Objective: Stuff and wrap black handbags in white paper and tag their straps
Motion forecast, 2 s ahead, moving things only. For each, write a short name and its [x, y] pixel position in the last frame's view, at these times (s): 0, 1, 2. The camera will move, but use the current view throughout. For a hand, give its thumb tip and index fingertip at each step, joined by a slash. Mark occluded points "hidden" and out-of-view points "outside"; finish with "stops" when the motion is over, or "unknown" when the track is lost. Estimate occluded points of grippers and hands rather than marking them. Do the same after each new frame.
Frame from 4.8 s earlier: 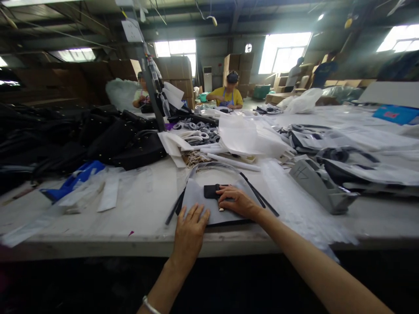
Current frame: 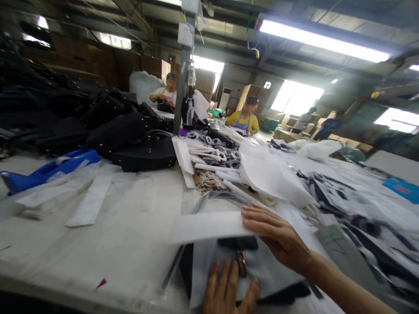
white foam wrapping strip: [213, 226] [247, 273] [245, 274]
left hand: [247, 294]/[256, 284] outside [250, 300]/[252, 284]
right hand: [260, 234]/[245, 226] [276, 302]/[251, 289] [255, 301]/[242, 269]

